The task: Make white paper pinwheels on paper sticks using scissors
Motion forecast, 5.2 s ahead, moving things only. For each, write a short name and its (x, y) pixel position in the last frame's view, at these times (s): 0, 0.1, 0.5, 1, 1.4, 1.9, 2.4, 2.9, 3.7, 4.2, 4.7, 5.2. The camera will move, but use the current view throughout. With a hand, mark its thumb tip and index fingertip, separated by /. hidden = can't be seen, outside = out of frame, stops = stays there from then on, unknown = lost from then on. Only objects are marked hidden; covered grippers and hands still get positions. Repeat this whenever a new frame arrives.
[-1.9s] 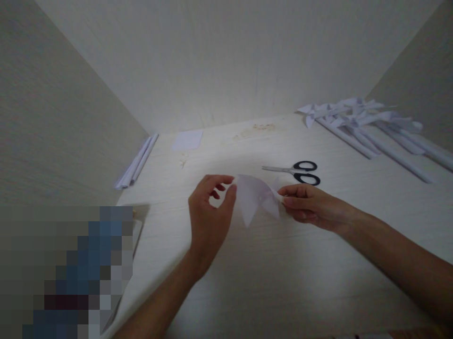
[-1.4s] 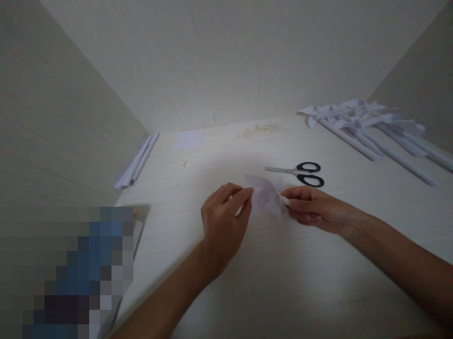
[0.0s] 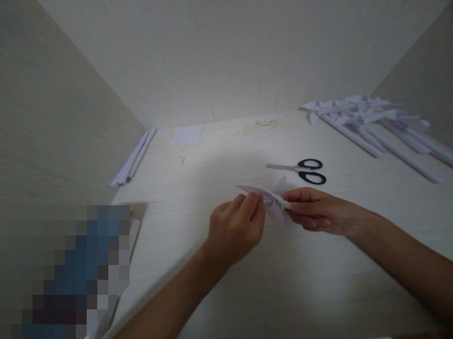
left hand: (262, 201)/(262, 206) (263, 202)/(262, 209) (269, 205)/(269, 209) (268, 205)/(270, 205) (268, 205)/(268, 206) (266, 207)/(269, 209) (263, 201)/(255, 198) (264, 196)/(262, 198) (263, 203)/(265, 202) (264, 206)/(269, 202) (265, 206)/(267, 206) (269, 207)/(270, 210)
right hand: (289, 208)/(288, 215) (288, 208)/(286, 214) (287, 208)/(287, 216) (286, 208)/(287, 216) (285, 208)/(286, 215) (280, 209)/(284, 218) (283, 205)/(280, 211) (285, 199)/(286, 209) (288, 202)/(291, 216) (289, 204)/(291, 217) (288, 206)/(291, 219) (286, 206)/(291, 219)

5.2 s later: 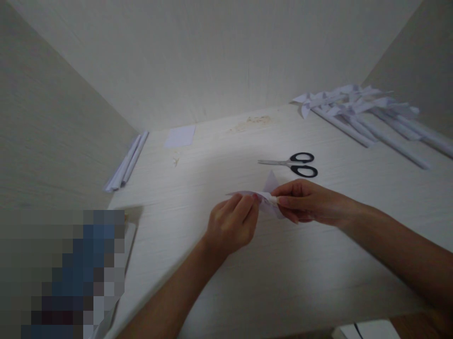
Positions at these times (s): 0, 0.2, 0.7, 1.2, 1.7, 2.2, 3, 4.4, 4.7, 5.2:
left hand: (258, 204)/(260, 207) (258, 205)/(260, 207) (260, 207)/(262, 209) (265, 208)/(264, 213) (262, 207)/(261, 211) (260, 205)/(257, 213) (254, 198)/(252, 205) (259, 202)/(265, 204) (256, 200)/(263, 200) (254, 198)/(261, 193)
right hand: (274, 202)/(281, 214) (273, 203)/(279, 215) (274, 204)/(284, 219) (269, 194)/(271, 196) (270, 192)/(272, 196) (269, 193)/(270, 197) (269, 193)/(270, 198) (266, 196)/(265, 198) (265, 198)/(263, 199) (268, 190)/(266, 191)

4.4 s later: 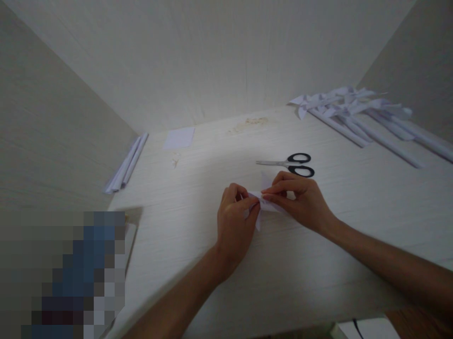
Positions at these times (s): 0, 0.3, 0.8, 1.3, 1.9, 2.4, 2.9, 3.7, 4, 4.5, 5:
left hand: (256, 202)/(262, 204) (254, 200)/(260, 200) (251, 198)/(258, 193) (261, 211)/(244, 171) (262, 209)/(253, 185) (262, 206)/(255, 192) (253, 199)/(253, 198) (261, 202)/(260, 191) (260, 201)/(262, 195) (252, 197)/(256, 197) (254, 204)/(264, 209)
right hand: (263, 196)/(262, 198) (262, 198)/(260, 199) (265, 190)/(263, 191) (270, 184)/(271, 184) (268, 191)/(271, 193) (267, 197)/(270, 200) (263, 198)/(263, 196) (261, 194)/(261, 196) (262, 199)/(264, 199) (263, 193)/(261, 193) (263, 201)/(262, 200)

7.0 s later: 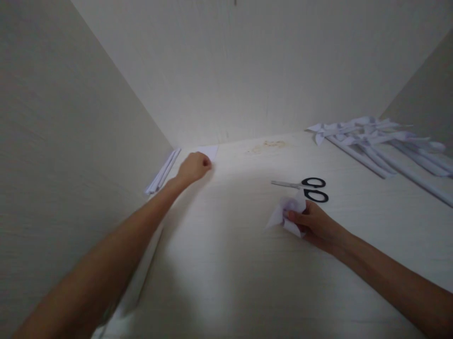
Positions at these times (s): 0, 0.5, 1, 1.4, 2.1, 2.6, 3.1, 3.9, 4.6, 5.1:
white paper pinwheel head: (289, 215) (285, 204) (292, 204) (322, 186) (308, 183) (300, 184) (298, 184) (292, 190) (292, 192) (289, 188)
rolled white paper stick: hidden (172, 157) (187, 148) (259, 225) (268, 244) (267, 245) (266, 245) (267, 246) (268, 247) (270, 253)
left hand: (211, 169)/(211, 173) (177, 161)/(177, 163) (196, 137)/(200, 139) (265, 192)/(270, 187) (279, 212)/(287, 201) (280, 212)/(283, 197) (281, 211)/(284, 198) (282, 212)/(282, 208) (287, 215)/(284, 218) (281, 212)/(282, 209)
right hand: (283, 215)/(283, 213) (281, 215)/(283, 214) (291, 207)/(290, 203) (315, 186)/(311, 187) (306, 177)/(306, 182) (297, 182)/(299, 184) (296, 182)/(299, 184) (292, 186)/(297, 187) (291, 190)/(298, 191) (306, 176)/(297, 184)

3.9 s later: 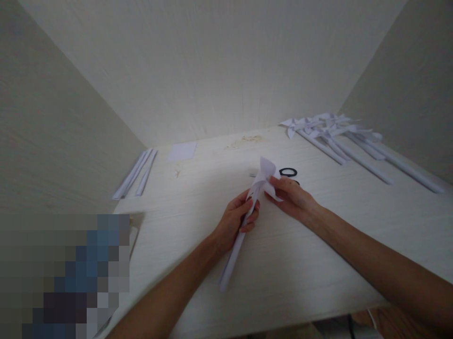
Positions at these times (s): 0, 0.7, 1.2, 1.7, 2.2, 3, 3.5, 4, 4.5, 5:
white paper pinwheel head: (265, 180) (264, 182) (261, 178) (222, 165) (352, 139) (359, 144) stops
rolled white paper stick: (239, 234) (240, 235) (242, 243) (258, 221) (420, 180) (385, 160) stops
white paper square: (183, 152) (183, 152) (183, 152) (183, 152) (183, 152) (183, 152) (183, 152) (182, 149) (182, 146) (257, 182)
left hand: (258, 202)/(258, 199) (262, 205)/(260, 208) (257, 203)/(258, 199) (240, 191)/(239, 184) (246, 194)/(250, 183) (227, 180)/(229, 177) (187, 158)/(185, 155) unknown
right hand: (266, 177)/(270, 178) (266, 181)/(271, 182) (277, 166)/(271, 175) (254, 219)/(260, 221) (390, 180)/(392, 179) (350, 172)/(353, 170) (254, 197)/(251, 203) (256, 200)/(253, 207) (258, 200)/(253, 206) (267, 173)/(257, 178)

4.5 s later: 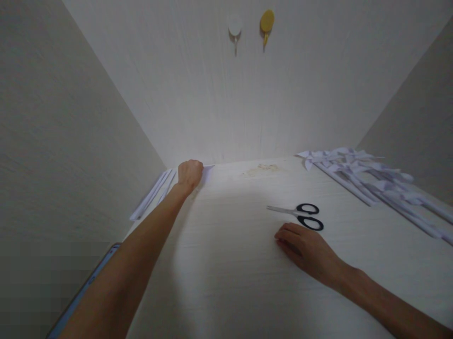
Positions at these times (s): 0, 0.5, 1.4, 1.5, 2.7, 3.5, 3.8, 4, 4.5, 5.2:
white paper square: (205, 171) (288, 226) (278, 238) (276, 239) (288, 242) (290, 245) (289, 244) (289, 246) (293, 253) (289, 248)
left hand: (201, 166)/(201, 170) (292, 254)/(302, 255) (265, 236)/(266, 239) (265, 237)/(262, 236) (277, 245)/(275, 243) (277, 244)/(278, 257) (276, 243)/(279, 257) (274, 242)/(278, 257) (277, 247)/(279, 268) (272, 242)/(275, 261)
right hand: (282, 239)/(276, 245) (294, 212)/(282, 216) (276, 247)/(276, 225) (277, 246)/(276, 225) (280, 243)/(283, 235) (279, 245)/(285, 239) (279, 244)/(285, 238) (279, 245)/(282, 236) (293, 223)/(299, 225) (296, 221)/(296, 242)

